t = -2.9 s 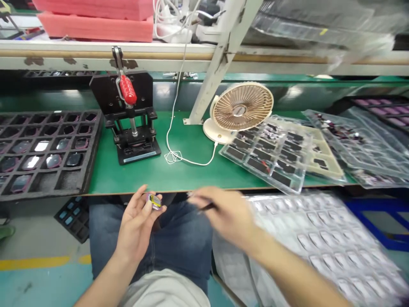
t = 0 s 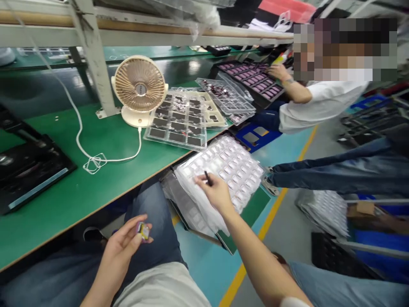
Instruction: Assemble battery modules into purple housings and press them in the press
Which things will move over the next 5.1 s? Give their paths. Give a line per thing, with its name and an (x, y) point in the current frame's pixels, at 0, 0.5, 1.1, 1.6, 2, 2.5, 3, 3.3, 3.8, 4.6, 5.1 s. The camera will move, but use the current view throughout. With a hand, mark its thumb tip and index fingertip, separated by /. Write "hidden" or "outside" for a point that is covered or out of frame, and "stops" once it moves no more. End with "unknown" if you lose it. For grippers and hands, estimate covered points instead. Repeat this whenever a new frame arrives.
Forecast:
purple watch housing with battery: (144, 230) (122, 244) (99, 256) (100, 256) (97, 251) (97, 249) (76, 254) (37, 225) (30, 207) outside outside
closed purple watch housing: hidden hidden hidden hidden hidden hidden hidden hidden (6, 176) outside outside
black tweezers: (208, 178) (145, 212) (130, 264) (125, 273) (117, 246) (113, 257) (107, 244) (36, 218) hidden outside outside
purple back cover: (198, 179) (128, 225) (100, 252) (102, 253) (96, 248) (96, 247) (76, 253) (37, 224) (29, 206) outside outside
left hand: (141, 231)/(143, 217) (120, 250)/(125, 229) (101, 271)/(97, 239) (101, 271)/(97, 239) (91, 253)/(90, 238) (96, 248)/(96, 238) (72, 258)/(73, 250) (35, 229)/(46, 216) (30, 208)/(41, 202) outside outside
right hand: (193, 176)/(195, 180) (131, 223)/(136, 225) (109, 263)/(106, 258) (121, 254)/(102, 257) (104, 256)/(105, 241) (99, 256)/(111, 254) (67, 245)/(101, 252) outside unknown

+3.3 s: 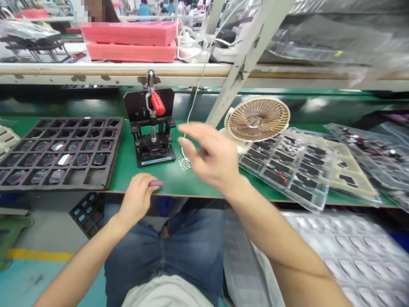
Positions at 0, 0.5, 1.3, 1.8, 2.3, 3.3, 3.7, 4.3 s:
purple watch housing with battery: (156, 183) (152, 171) (126, 209) (129, 191) (152, 151) hidden hidden hidden
purple watch housing with battery: (82, 159) (82, 159) (82, 159) (82, 159) (82, 159) (79, 158) (77, 157) (117, 179)
closed purple watch housing: hidden (152, 149) (117, 170) (95, 177) stops
black tweezers: (191, 180) (183, 38) (126, 173) (148, 157) (192, 93) (150, 136) (192, 154) (188, 186)
red-handled press lever: (158, 103) (158, 103) (158, 103) (158, 103) (158, 103) (145, 115) (146, 109) (146, 109)
purple back cover: (156, 182) (152, 170) (125, 207) (129, 190) (152, 150) hidden hidden hidden
left hand: (155, 185)/(160, 181) (152, 171)/(156, 171) (125, 209)/(127, 205) (126, 191)/(131, 185) (145, 160)/(156, 151) (91, 157)/(87, 159) (85, 158)/(79, 147) (117, 175)/(119, 166)
right hand: (177, 147)/(173, 139) (173, 55)/(169, 45) (117, 173)/(115, 165) (126, 152)/(127, 155) (172, 80)/(174, 100) (132, 127)/(133, 118) (180, 144)/(174, 161) (169, 185)/(168, 179)

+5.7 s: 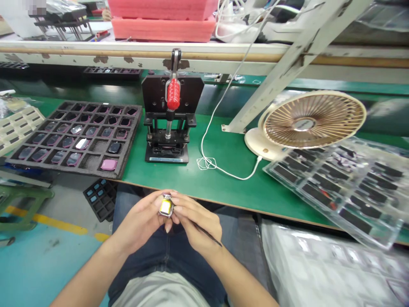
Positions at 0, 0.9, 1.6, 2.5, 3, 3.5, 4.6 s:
purple watch housing with battery: (166, 206) (167, 209) (186, 231) (197, 220) (169, 205) (166, 206) (184, 223)
black tweezers: (201, 229) (332, 178) (324, 153) (296, 208) (200, 221) (198, 220) (195, 240)
small silver component: hidden hidden hidden (266, 207) (175, 218) (170, 216) hidden
left hand: (167, 199)/(176, 193) (166, 205)/(165, 191) (182, 223)/(184, 216) (191, 213)/(192, 206) (167, 210)/(162, 205) (165, 216)/(158, 202) (180, 225)/(175, 208)
right hand: (179, 214)/(175, 211) (310, 168)/(291, 169) (309, 157)/(309, 156) (271, 202)/(258, 205) (180, 219)/(176, 219) (174, 218)/(170, 219) (182, 237)/(190, 239)

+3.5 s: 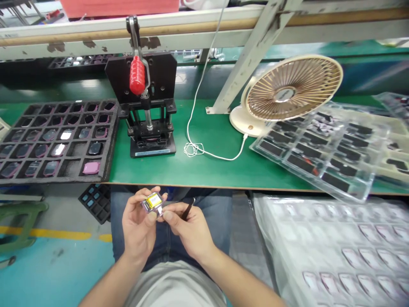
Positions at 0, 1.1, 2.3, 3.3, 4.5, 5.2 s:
purple watch housing with battery: (153, 202) (173, 214) (217, 237) (183, 221) (177, 221) (148, 163)
black tweezers: (188, 210) (189, 229) (312, 241) hidden (192, 246) (194, 128)
purple back cover: hidden hidden (274, 225) (184, 219) (177, 219) (148, 162)
left hand: (154, 212)/(145, 199) (172, 218)/(167, 201) (218, 234)/(218, 223) (181, 228)/(181, 207) (174, 220)/(172, 210) (147, 166)/(153, 162)
right hand: (163, 213)/(160, 214) (176, 229)/(184, 228) (280, 221)/(279, 228) (190, 234)/(186, 225) (178, 227)/(183, 231) (167, 121)/(168, 123)

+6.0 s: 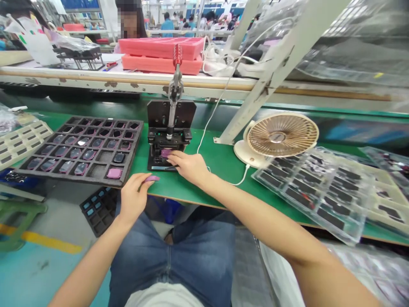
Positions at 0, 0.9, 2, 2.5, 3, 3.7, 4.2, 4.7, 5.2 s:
purple watch housing with battery: (166, 153) (185, 176) (96, 172) stops
purple watch housing with battery: (152, 179) (168, 154) (164, 154) hidden hidden hidden hidden hidden hidden
purple watch housing with battery: (88, 153) (88, 153) (88, 153) (88, 153) (89, 155) (106, 169) (170, 215) stops
black tweezers: hidden (199, 189) (190, 47) (193, 124) (199, 162) (204, 197) (199, 230) (199, 233) (201, 237)
red-handled press lever: (178, 54) (178, 54) (179, 57) (181, 103) (175, 116) stops
purple back cover: (166, 153) (184, 174) (96, 171) stops
purple back cover: (152, 178) (168, 154) (164, 153) hidden hidden hidden hidden hidden hidden
left hand: (150, 180)/(154, 175) (168, 160)/(173, 155) (172, 166)/(170, 155) (145, 182)/(156, 179) (96, 151)/(92, 147) (106, 164)/(110, 159) (172, 211)/(175, 202) stops
right hand: (170, 159)/(168, 158) (183, 181)/(181, 169) (181, 37)/(187, 73) (169, 110)/(168, 92) unknown

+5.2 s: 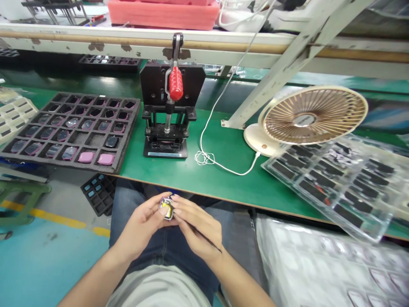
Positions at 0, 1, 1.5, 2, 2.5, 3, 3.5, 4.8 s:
purple watch housing with battery: (166, 209) (161, 210) (167, 208) (175, 206) (185, 202) (179, 202) (179, 203) (205, 241)
black tweezers: (199, 233) (378, 184) (362, 143) outside (207, 227) (201, 219) (199, 227) (366, 254)
small silver component: hidden hidden hidden (404, 155) (185, 216) (180, 213) (179, 213) hidden
left hand: (167, 204)/(171, 193) (160, 207)/(161, 193) unknown
right hand: (178, 218)/(173, 212) (345, 164)/(317, 168) (342, 151)/(352, 150) outside/(398, 161) (190, 222)/(185, 224) (184, 215)/(180, 219) (184, 215)/(182, 218) (355, 249)/(364, 253)

